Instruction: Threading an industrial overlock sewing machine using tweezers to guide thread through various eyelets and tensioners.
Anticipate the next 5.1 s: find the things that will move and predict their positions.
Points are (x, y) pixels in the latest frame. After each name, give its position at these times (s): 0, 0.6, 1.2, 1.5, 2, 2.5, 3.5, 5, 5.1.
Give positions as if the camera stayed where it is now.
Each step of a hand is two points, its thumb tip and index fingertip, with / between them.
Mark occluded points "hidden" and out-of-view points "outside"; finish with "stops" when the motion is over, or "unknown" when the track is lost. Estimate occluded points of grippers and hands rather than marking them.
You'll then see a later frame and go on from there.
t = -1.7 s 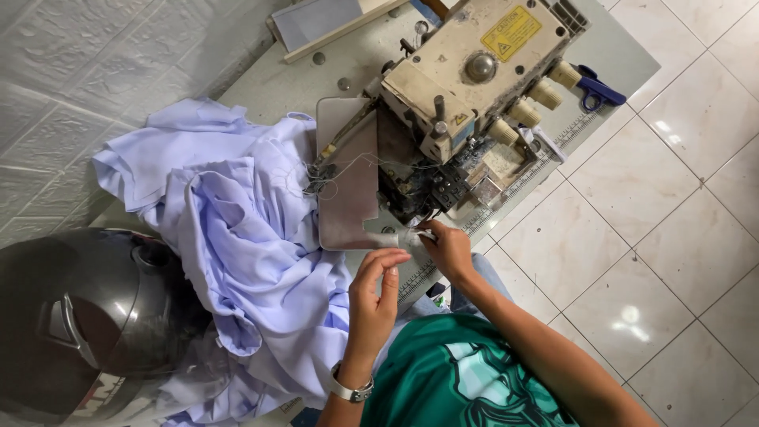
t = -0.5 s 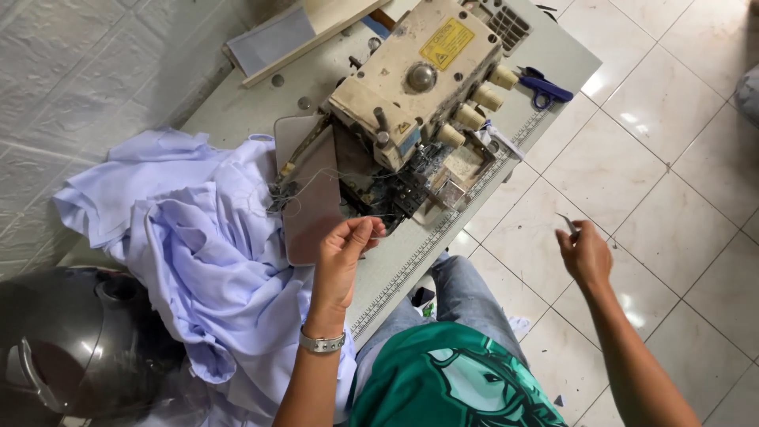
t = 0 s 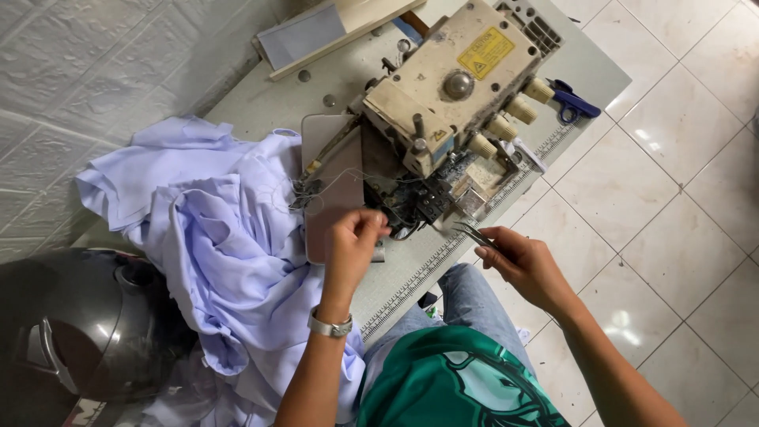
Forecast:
curved metal tweezers: (478, 236) (441, 227) (418, 226) (416, 223) (411, 217) (403, 216) (432, 187) (423, 183) (423, 184)
left hand: (380, 215)/(386, 221) (343, 218)/(353, 221) (368, 189)/(379, 194) (368, 187)/(379, 192) (362, 182)/(373, 187) (356, 182)/(369, 185) (370, 256)/(382, 255) stops
right hand: (480, 252)/(475, 239) (447, 246)/(443, 234) (434, 241)/(429, 235) (429, 236)/(424, 233) (422, 229)/(419, 228) (412, 226)/(407, 226) (437, 192)/(438, 190) (432, 189)/(432, 188) (432, 189)/(430, 185)

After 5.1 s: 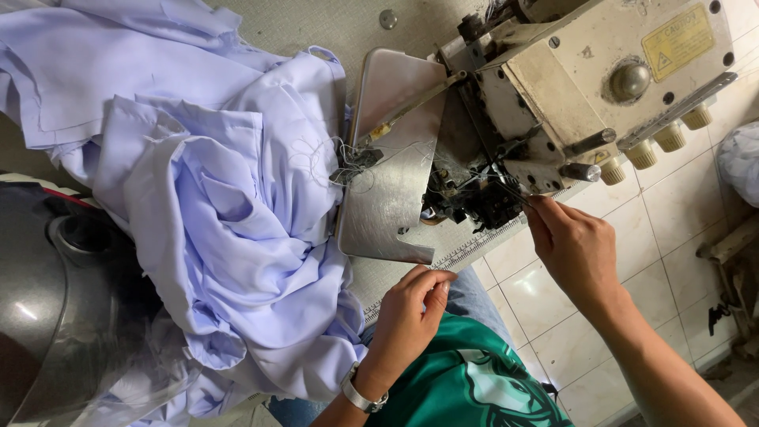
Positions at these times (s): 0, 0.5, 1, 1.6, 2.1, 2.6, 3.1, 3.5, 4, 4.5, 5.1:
curved metal tweezers: (519, 197) (519, 199) (522, 207) (529, 224) (562, 326) (576, 311) (526, 229) (514, 218) (559, 266) (568, 280) (626, 206)
thin white thread strand: hidden hidden hidden hidden hidden hidden hidden hidden (507, 268) (516, 308) (545, 327)
left hand: (443, 284)/(456, 279) (443, 283)/(453, 279) (444, 283)/(455, 278) (443, 285)/(456, 278) (515, 288)/(515, 280) (493, 206)/(501, 211) (490, 253)/(481, 263) (481, 246)/(479, 252) (508, 309)/(488, 312) (520, 372)/(504, 380) (552, 387)/(545, 403)
right hand: (531, 209)/(528, 201) (533, 211)/(533, 211) (530, 218)/(532, 213) (538, 237)/(539, 234) (578, 346)/(571, 343) (580, 336)/(581, 329) (528, 238)/(534, 226) (522, 227)/(520, 225) (559, 278)/(562, 267) (566, 294)/(567, 286) (627, 202)/(621, 214)

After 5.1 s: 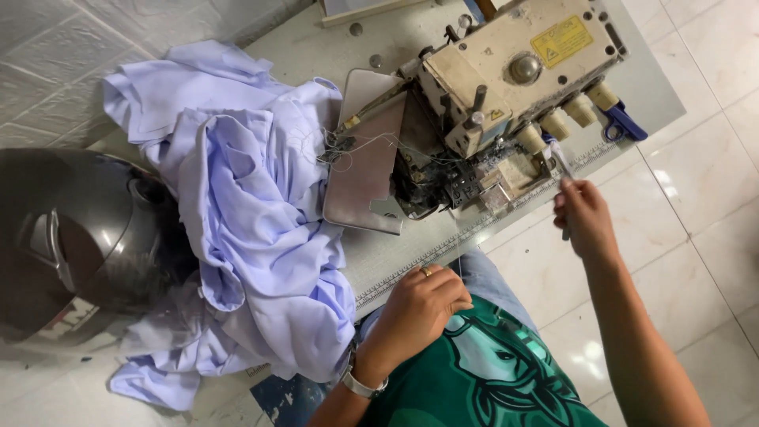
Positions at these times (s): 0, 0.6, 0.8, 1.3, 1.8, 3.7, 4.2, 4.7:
curved metal tweezers: (566, 184) (608, 31) (593, 30) (590, 31) hidden hidden (487, 161) hidden
thin white thread strand: (459, 247) (532, 241) (543, 231) (536, 232) (522, 250) hidden hidden hidden
left hand: (469, 300)/(459, 309) (571, 290)/(567, 299) (583, 282)/(584, 289) (584, 282)/(579, 287) (564, 304)/(558, 310) unknown
right hand: (565, 179)/(564, 193) (616, 25)/(598, 75) (595, 36)/(585, 71) (602, 29)/(588, 68) (593, 57)/(568, 59) unknown

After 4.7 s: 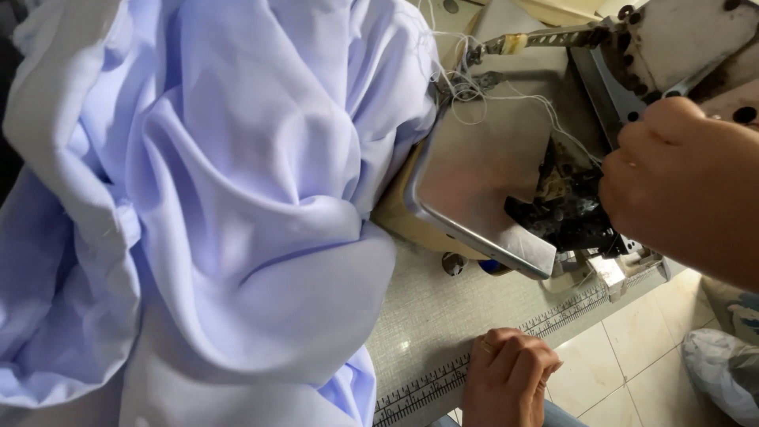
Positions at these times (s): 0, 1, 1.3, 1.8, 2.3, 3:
sewing machine handwheel: hidden hidden hidden hidden (751, 106) (738, 113)
left hand: (561, 358)/(551, 371) (549, 356)/(543, 362) (575, 353)/(576, 362) outside outside outside
right hand: (656, 158)/(673, 198) (659, 158)/(690, 194) unknown

